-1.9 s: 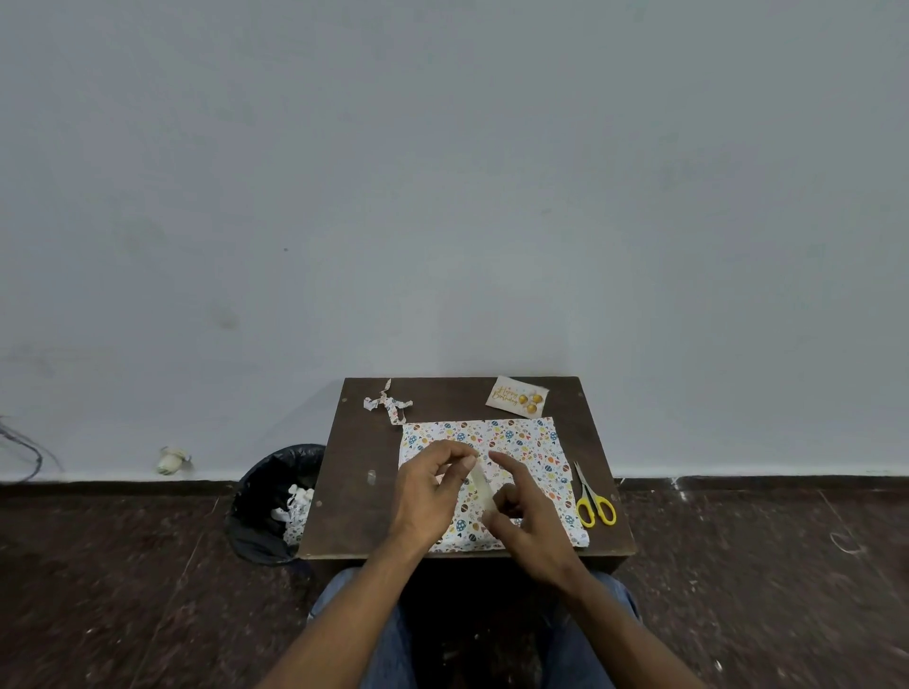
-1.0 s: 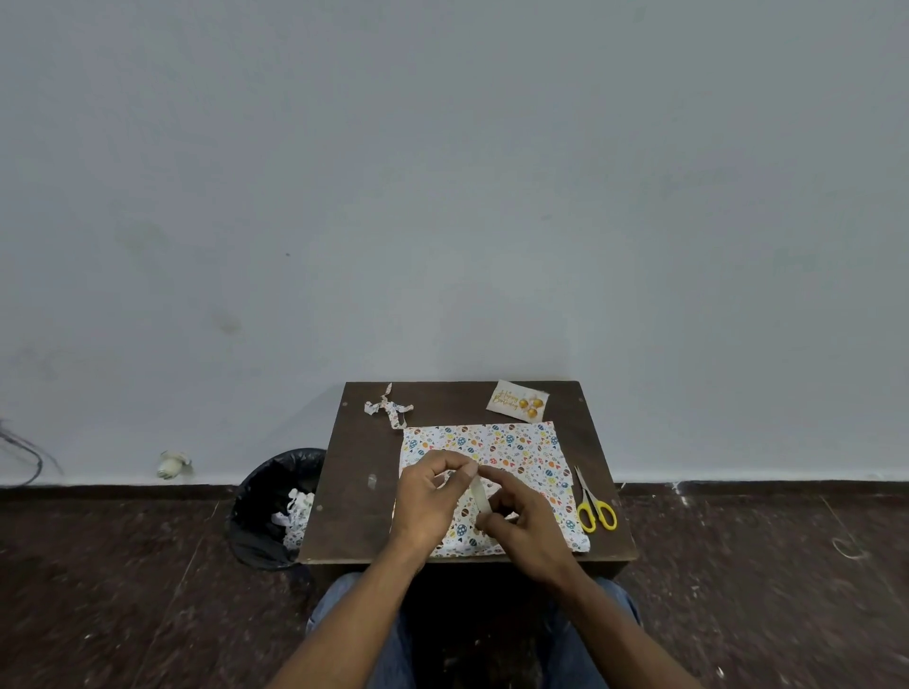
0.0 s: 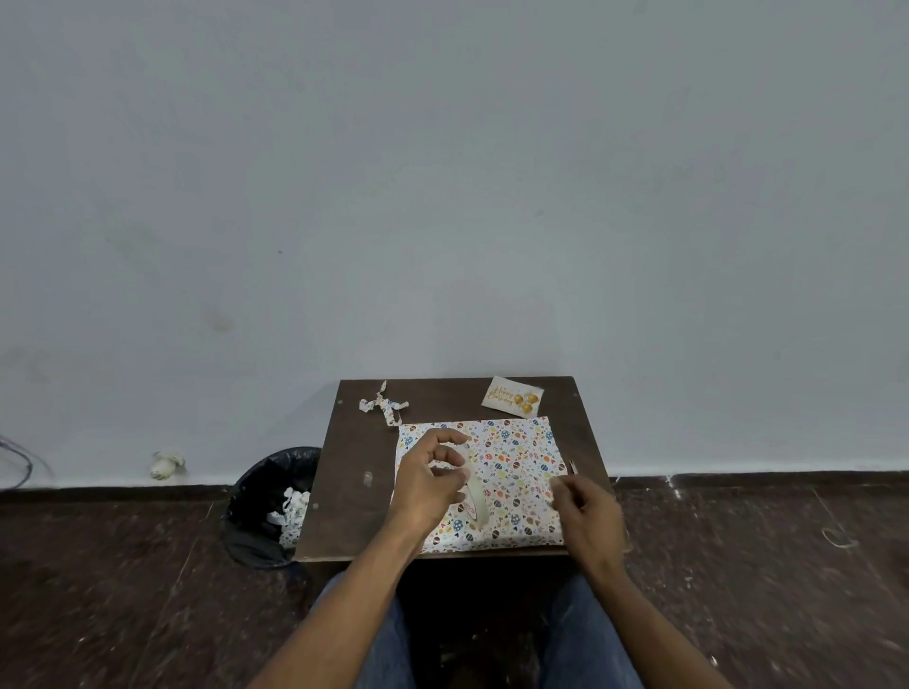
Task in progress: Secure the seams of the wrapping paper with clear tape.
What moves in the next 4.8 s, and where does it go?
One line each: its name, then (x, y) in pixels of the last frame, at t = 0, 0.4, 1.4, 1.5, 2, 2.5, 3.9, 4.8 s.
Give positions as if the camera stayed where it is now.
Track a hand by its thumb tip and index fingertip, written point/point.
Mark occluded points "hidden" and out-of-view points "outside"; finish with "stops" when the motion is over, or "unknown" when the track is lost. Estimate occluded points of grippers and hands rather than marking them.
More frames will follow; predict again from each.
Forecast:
roll of clear tape: (476, 500) (473, 503) (473, 512) (472, 512) (476, 519) (476, 525) (476, 483) (564, 432)
yellow-handled scissors: (575, 470) (589, 494) (547, 474) (536, 491) (515, 504) (518, 509) (588, 497) (588, 497)
left hand: (466, 471)/(469, 442) (463, 476)/(471, 447) (466, 480)/(474, 453) (466, 480)/(474, 455) (471, 487)/(482, 460) (467, 493)/(475, 456) (470, 469)/(460, 438) (451, 492)/(465, 459)
right hand: (551, 482)/(545, 490) (578, 509)/(600, 508) (542, 489)/(554, 489) (535, 507)/(549, 505) (519, 521)/(538, 511) (520, 523)/(540, 516) (471, 509)/(484, 507) (558, 450)/(569, 456)

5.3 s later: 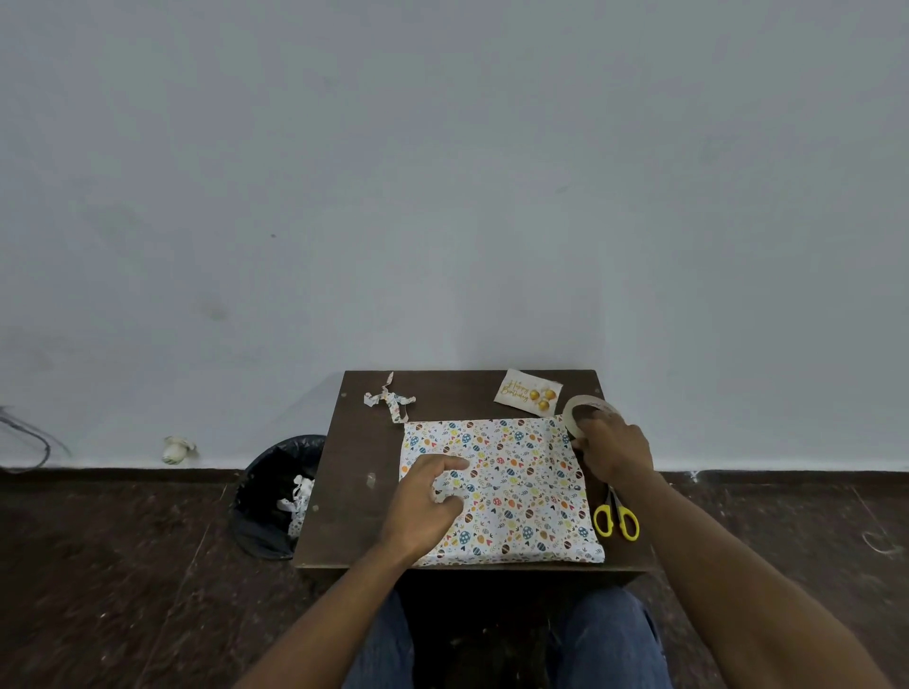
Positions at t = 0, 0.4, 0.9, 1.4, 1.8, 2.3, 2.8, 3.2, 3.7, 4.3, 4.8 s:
left hand: (455, 499)/(469, 468) (452, 499)/(464, 467) (460, 498)/(474, 462) (455, 508)/(469, 468) (448, 509)/(463, 470) (448, 502)/(439, 444) (455, 523)/(454, 486) (444, 530)/(443, 485) (442, 530)/(440, 483) (443, 533)/(440, 484) (446, 525)/(440, 484)
right hand: (580, 435)/(582, 429) (593, 441)/(588, 424) (527, 431)/(525, 431) (471, 477)/(470, 491) (470, 469)/(465, 485) (481, 488)/(485, 503) (500, 479)/(503, 496) (474, 487)/(476, 496) (472, 483)/(473, 495) (474, 487)/(474, 499) (472, 493)/(486, 514)

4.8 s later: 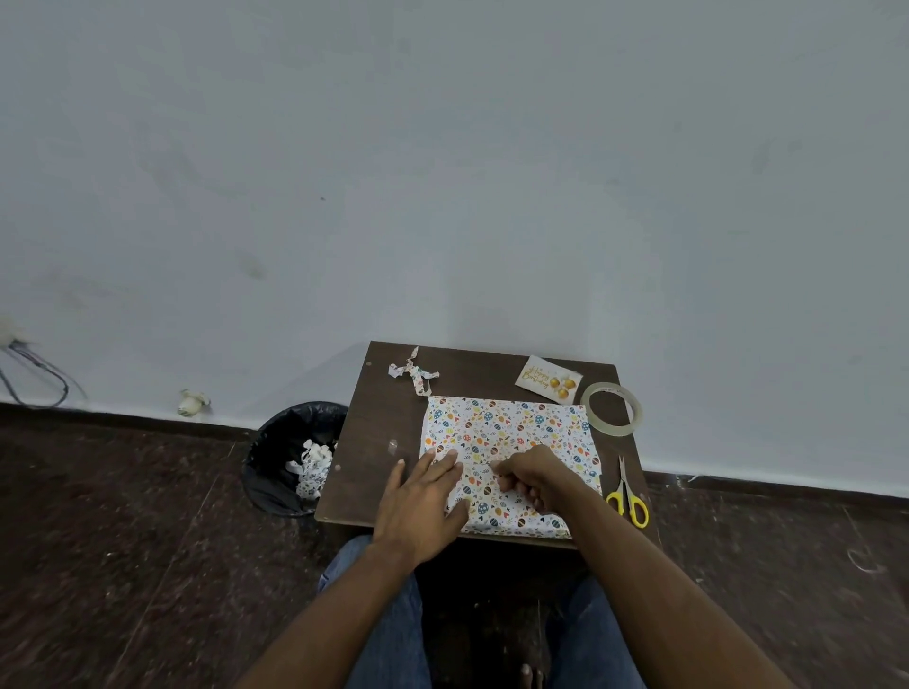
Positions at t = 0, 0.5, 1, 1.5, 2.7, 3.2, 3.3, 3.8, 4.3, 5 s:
roll of clear tape: (611, 409) (611, 409) (611, 409) (612, 406) (510, 456) (503, 467) (503, 468) (497, 469) (493, 471) (501, 484)
left hand: (467, 495)/(461, 456) (466, 485)/(466, 450) (466, 481)/(465, 461) (468, 480)/(468, 458) (481, 454)/(482, 457) (475, 451)/(476, 456) (481, 452)/(482, 458) (489, 455)/(489, 443) (484, 452)/(485, 448) (493, 464)/(498, 469)
right hand: (492, 468)/(506, 488) (497, 476)/(514, 499) (614, 435)/(614, 419) (617, 431)/(611, 418) (502, 488)/(504, 483) (500, 482)/(502, 495) (502, 481)/(504, 494) (492, 481)/(489, 447) (487, 484)/(494, 445) (496, 473)/(490, 458)

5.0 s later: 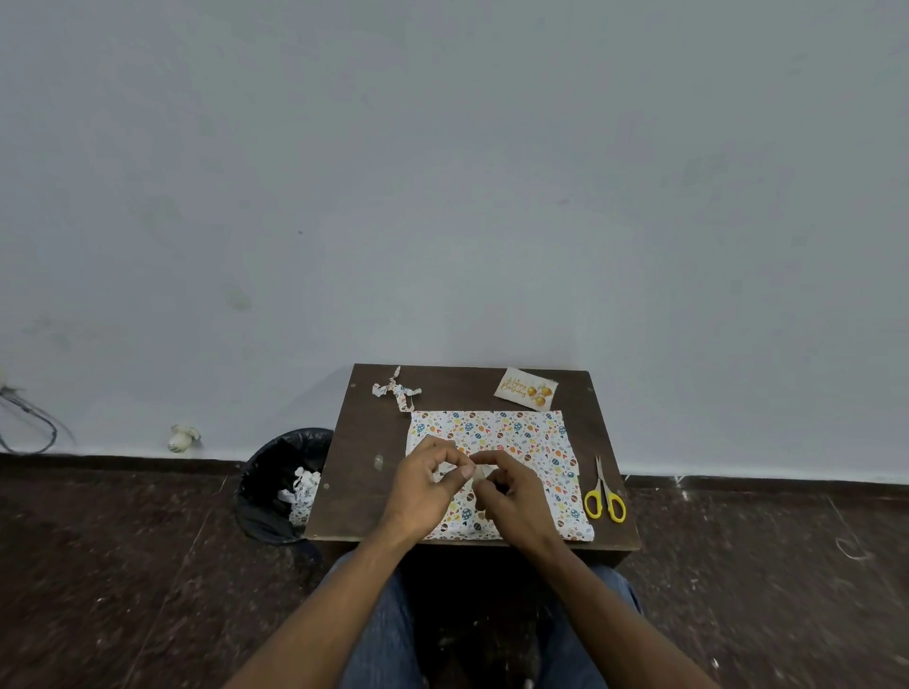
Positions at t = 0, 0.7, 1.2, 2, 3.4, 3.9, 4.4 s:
roll of clear tape: (479, 486) (472, 473) (471, 488) (471, 495) (475, 503) stops
yellow-handled scissors: (602, 494) (602, 494) (600, 484) (596, 469) (517, 490) (520, 491) (556, 478)
left hand: (471, 468)/(474, 471) (464, 465)/(461, 447) (465, 464)/(462, 444) (463, 467)/(463, 445) (469, 476)/(477, 455) (476, 479)/(480, 453) (474, 474)/(477, 444)
right hand: (474, 477)/(468, 463) (468, 489)/(472, 446) (574, 477)/(567, 477) (595, 480)/(597, 490) (516, 505)/(532, 486) (518, 502)/(535, 490) (557, 489)/(575, 495)

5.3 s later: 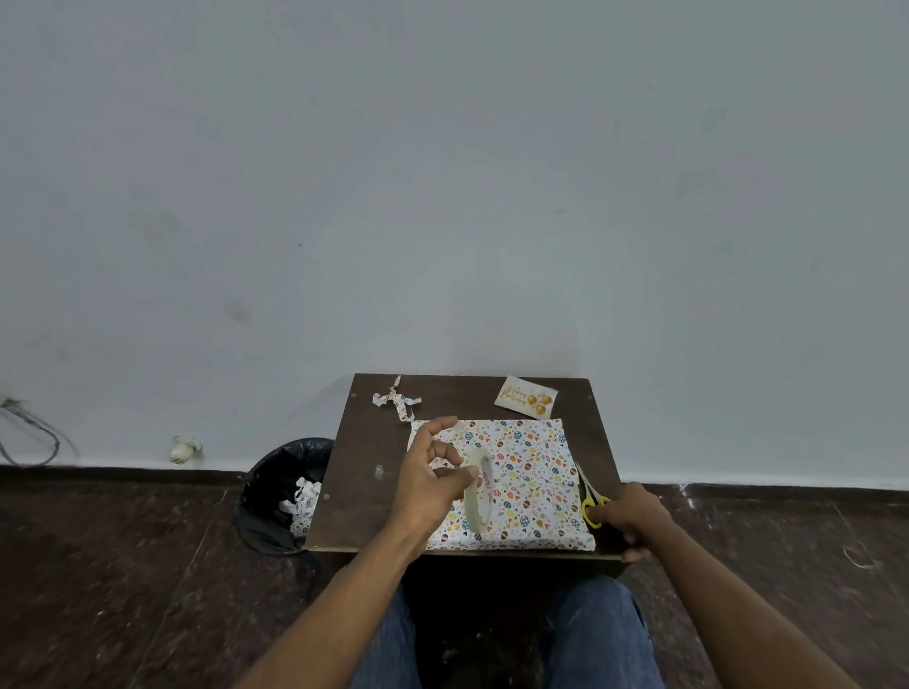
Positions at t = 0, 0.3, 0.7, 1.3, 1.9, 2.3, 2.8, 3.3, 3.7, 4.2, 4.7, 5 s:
roll of clear tape: (479, 493) (485, 488) (492, 490) (530, 487) (599, 447) (598, 448) (592, 438) stops
left hand: (473, 470)/(459, 422) (471, 471)/(453, 417) (468, 472)/(459, 421) (459, 482)/(462, 431) (452, 510)/(453, 442) (449, 509)/(449, 443) (448, 506)/(448, 445) (452, 498)/(458, 444) (457, 498)/(467, 446) (457, 499)/(465, 453) (447, 491)/(456, 454) (433, 503)/(431, 471)
right hand: (593, 521)/(615, 520) (592, 526)/(613, 519) (583, 472)/(593, 487) (538, 465)/(539, 477) (616, 449)/(615, 454) (620, 450)/(621, 471) (612, 447)/(618, 449) (531, 441)/(526, 435) (470, 450)/(466, 458) (469, 442)/(466, 464) (464, 472)/(471, 481) (468, 476)/(473, 485)

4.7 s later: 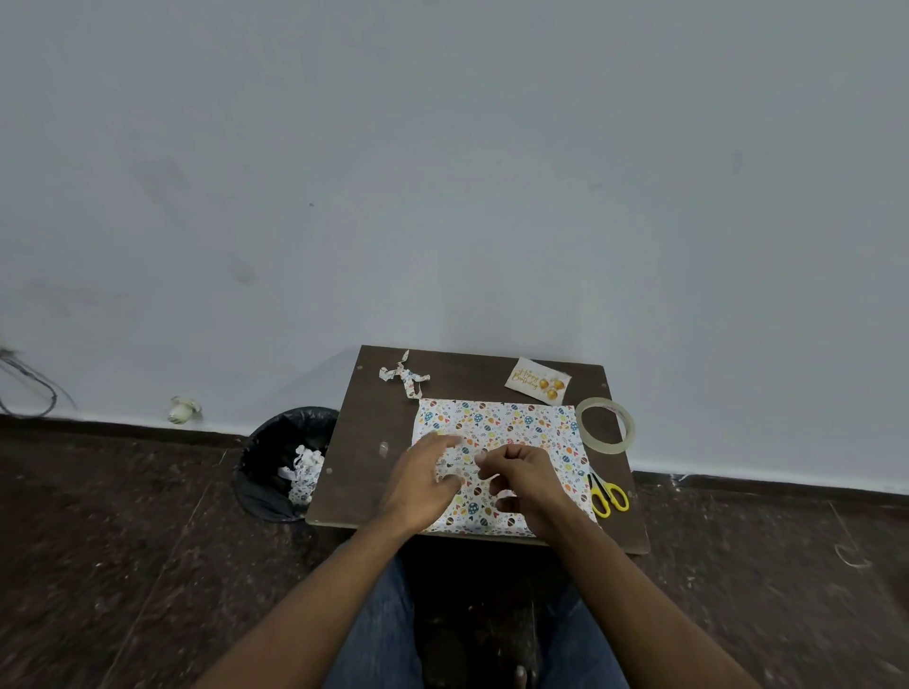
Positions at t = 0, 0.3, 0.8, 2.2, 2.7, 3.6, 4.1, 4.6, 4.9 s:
left hand: (455, 475)/(467, 437) (440, 486)/(439, 452) (437, 489)/(442, 449) (439, 489)/(444, 452) (438, 491)/(443, 452) (408, 481)/(409, 456) (384, 443)/(385, 430) (411, 450)/(406, 445) (439, 460)/(416, 460)
right hand: (475, 457)/(482, 467) (478, 461)/(483, 471) (459, 462)/(461, 469) (456, 461)/(461, 474) (454, 469)/(464, 483) (475, 478)/(482, 480) (470, 470)/(479, 471) (483, 457)/(484, 450) (508, 441)/(511, 396)

